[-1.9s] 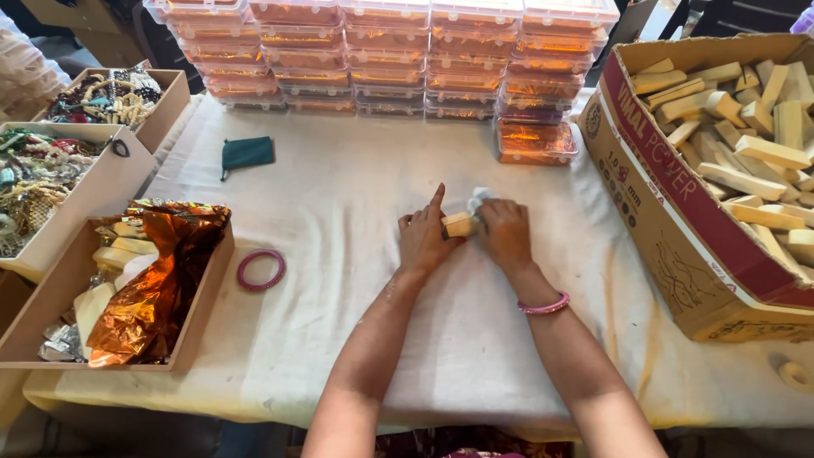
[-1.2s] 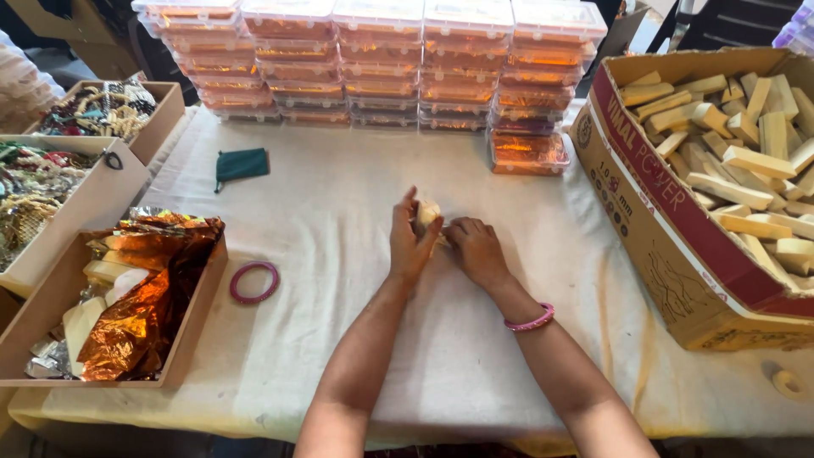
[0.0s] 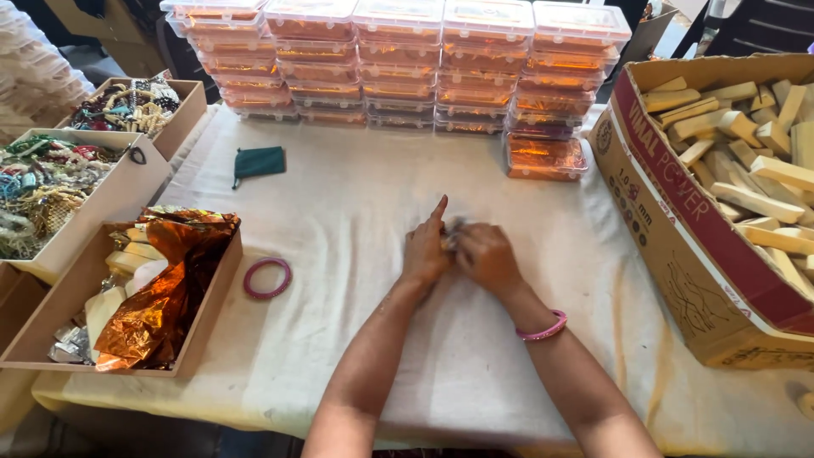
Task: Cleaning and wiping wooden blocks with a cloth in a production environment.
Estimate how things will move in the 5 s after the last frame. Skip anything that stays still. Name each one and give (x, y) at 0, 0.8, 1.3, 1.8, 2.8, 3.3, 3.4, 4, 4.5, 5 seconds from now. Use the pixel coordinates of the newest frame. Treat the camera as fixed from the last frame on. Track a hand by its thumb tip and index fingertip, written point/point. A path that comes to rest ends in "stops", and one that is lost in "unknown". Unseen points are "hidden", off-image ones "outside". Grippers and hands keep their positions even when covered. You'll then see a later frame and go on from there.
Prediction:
pale wooden block: (449, 242) (450, 240) (465, 223) (451, 235) (457, 230) (459, 239) (447, 234) (482, 247) (453, 239) (437, 213)
small white cloth: (457, 229) (462, 217) (494, 217) (469, 213) (474, 222) (474, 205) (461, 197) (506, 224) (471, 233) (434, 228)
left hand: (451, 251)/(444, 196) (463, 252)/(436, 198) (465, 241)/(457, 211) (443, 219)/(460, 207) (472, 247)/(460, 201) (456, 218)/(472, 207) (442, 214)/(459, 204) (480, 238)/(489, 226) (461, 256)/(447, 197) (427, 209)/(429, 198)
right hand: (459, 250)/(455, 244) (469, 235)/(462, 222) (512, 218)/(507, 200) (474, 222)/(471, 210) (479, 222)/(479, 208) (477, 218)/(488, 186) (453, 233)/(466, 197) (516, 212)/(508, 209) (462, 230)/(469, 215) (438, 259)/(428, 242)

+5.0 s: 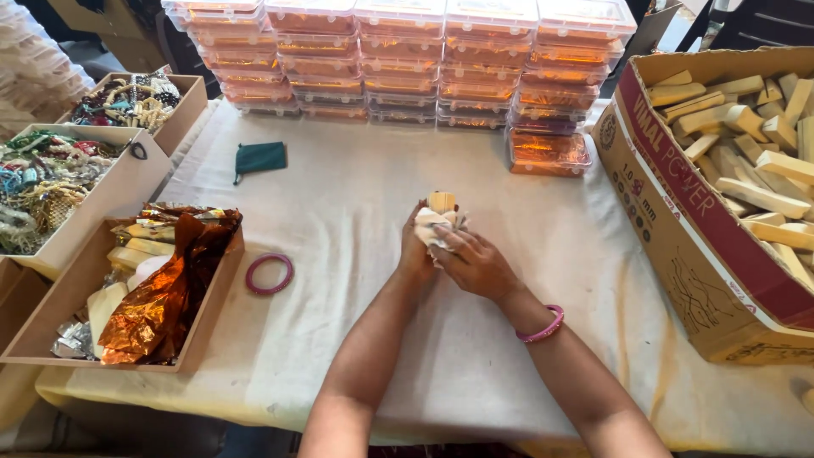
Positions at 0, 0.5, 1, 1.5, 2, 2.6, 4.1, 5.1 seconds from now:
pale wooden block: (440, 214) (446, 211) (482, 226) (435, 212) (452, 236) (464, 221) (451, 235) (446, 236)
small white cloth: (438, 229) (436, 216) (484, 215) (442, 248) (469, 197) (493, 204) (468, 215) (482, 229)
left hand: (430, 210)/(432, 198) (428, 211)/(449, 207) (482, 234)/(481, 210) (422, 203)/(432, 192) (450, 215)/(466, 204) (469, 231)/(460, 194) (460, 253)/(435, 190) (448, 242)/(446, 190)
right hand: (441, 260)/(431, 244) (440, 251)/(430, 229) (497, 205)/(494, 200) (451, 241)/(446, 216) (460, 225)/(458, 199) (483, 217)/(497, 193) (468, 235)/(461, 221) (458, 242)/(445, 232)

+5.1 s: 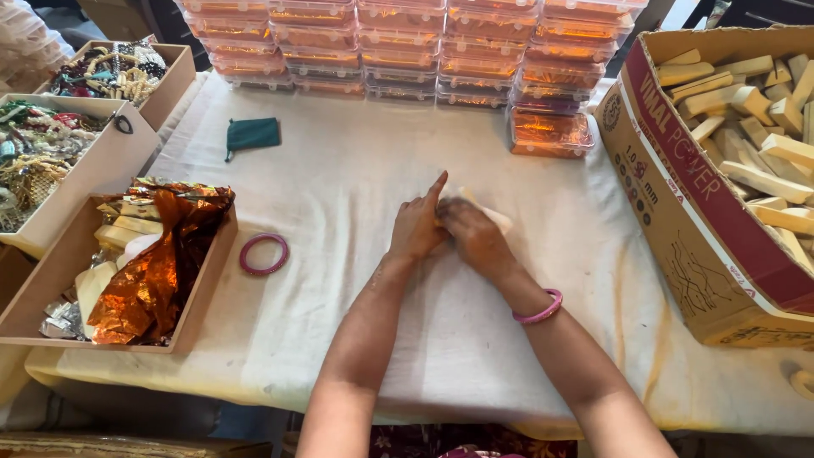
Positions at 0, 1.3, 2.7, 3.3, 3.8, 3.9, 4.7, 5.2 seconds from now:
pale wooden block: (444, 219) (466, 216) (451, 219) (455, 218) (464, 215) (472, 213) (467, 214) (464, 215)
small white cloth: (481, 212) (476, 194) (485, 202) (477, 206) (486, 207) (491, 204) (478, 181) (484, 202)
left hand: (446, 225)/(444, 171) (470, 230)/(463, 190) (455, 237)/(444, 176) (464, 236)/(444, 175) (467, 234)/(456, 181) (471, 226)/(470, 192) (448, 197)/(469, 191) (474, 226)/(451, 172)
right hand: (455, 225)/(442, 214) (472, 207)/(474, 185) (465, 223)/(458, 214) (479, 207)/(476, 195) (487, 206)/(483, 195) (499, 198)/(494, 191) (443, 227)/(444, 192) (493, 205)/(490, 187)

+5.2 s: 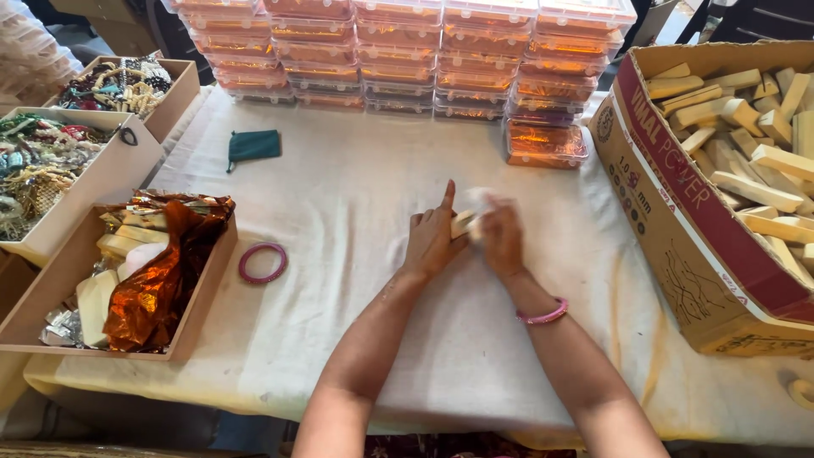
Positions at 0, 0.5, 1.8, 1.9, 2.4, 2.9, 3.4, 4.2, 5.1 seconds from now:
pale wooden block: (460, 225) (448, 213) (455, 211) (430, 208) (483, 221) (457, 224) (463, 232) (471, 245) (456, 220)
small white cloth: (480, 212) (474, 210) (454, 226) (431, 222) (499, 198) (479, 220) (452, 211) (488, 214) (442, 210)
left hand: (470, 236)/(447, 183) (456, 214)/(424, 181) (459, 217)/(451, 185) (430, 202)/(429, 182) (481, 236)/(476, 200) (455, 240)/(439, 186) (431, 201)/(452, 198) (480, 226)/(489, 209) (431, 198)/(456, 194)
right hand: (489, 216)/(485, 198) (479, 212)/(480, 203) (477, 206)/(461, 192) (437, 228)/(450, 192) (518, 192)/(514, 186) (479, 207)/(480, 203) (436, 232)/(441, 197) (506, 196)/(498, 197) (424, 247)/(419, 217)

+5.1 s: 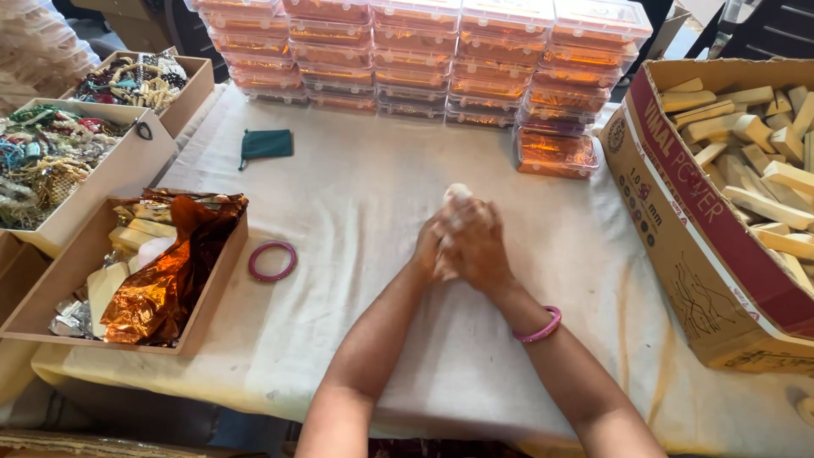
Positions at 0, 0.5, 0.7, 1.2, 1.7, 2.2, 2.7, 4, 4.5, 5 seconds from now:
pale wooden block: (468, 227) (460, 213) (473, 249) (461, 248) (437, 212) (479, 245) (481, 229) (463, 241) (477, 250) (429, 208)
small white cloth: (455, 216) (444, 227) (487, 221) (476, 211) (438, 227) (489, 229) (500, 219) (491, 199) (491, 217) (447, 262)
left hand: (444, 204)/(469, 200) (442, 205)/(463, 205) (470, 220)/(484, 213) (456, 213)/(473, 204) (423, 205)/(443, 198) (477, 237)/(486, 207) (466, 238)/(463, 190) (465, 216)/(475, 200) (477, 229)/(488, 211) (431, 204)/(414, 180)
right hand: (437, 253)/(433, 223) (430, 262)/(429, 232) (478, 220)/(480, 205) (458, 233)/(462, 210) (427, 269)/(422, 235) (500, 222)/(487, 214) (505, 212)/(521, 197) (474, 230)/(478, 201) (498, 214)/(493, 198) (444, 247)/(446, 228)

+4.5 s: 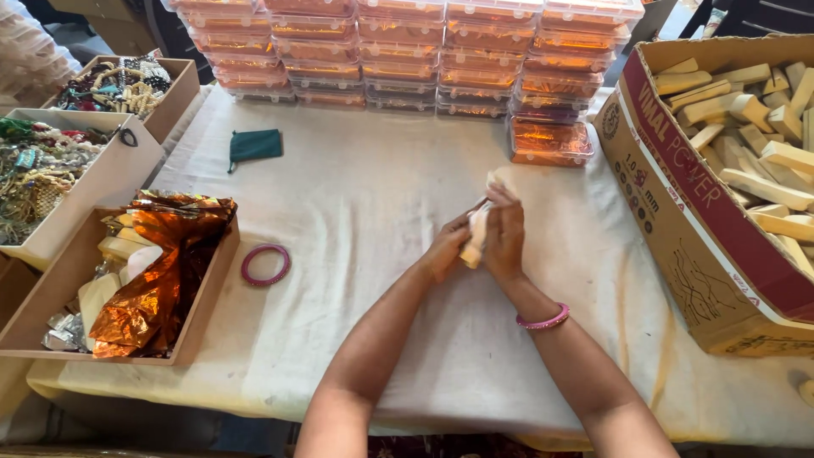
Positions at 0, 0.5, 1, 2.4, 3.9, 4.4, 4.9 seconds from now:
pale wooden block: (474, 243) (424, 202) (459, 226) (432, 188) hidden (496, 227) (461, 241)
small white cloth: (487, 210) (444, 257) (478, 230) (455, 252) (472, 204) (500, 212) (473, 205)
left hand: (473, 222)/(485, 204) (426, 198)/(409, 174) (461, 237)/(447, 183) (422, 193)/(433, 177) (471, 218)/(475, 192) (498, 238)/(497, 219) (457, 209)/(465, 202)
right hand: (494, 206)/(489, 190) (441, 241)/(442, 222) (481, 219)/(485, 205) (443, 250)/(431, 240) (470, 220)/(481, 191) (512, 199)/(500, 199) (460, 225)/(470, 190)

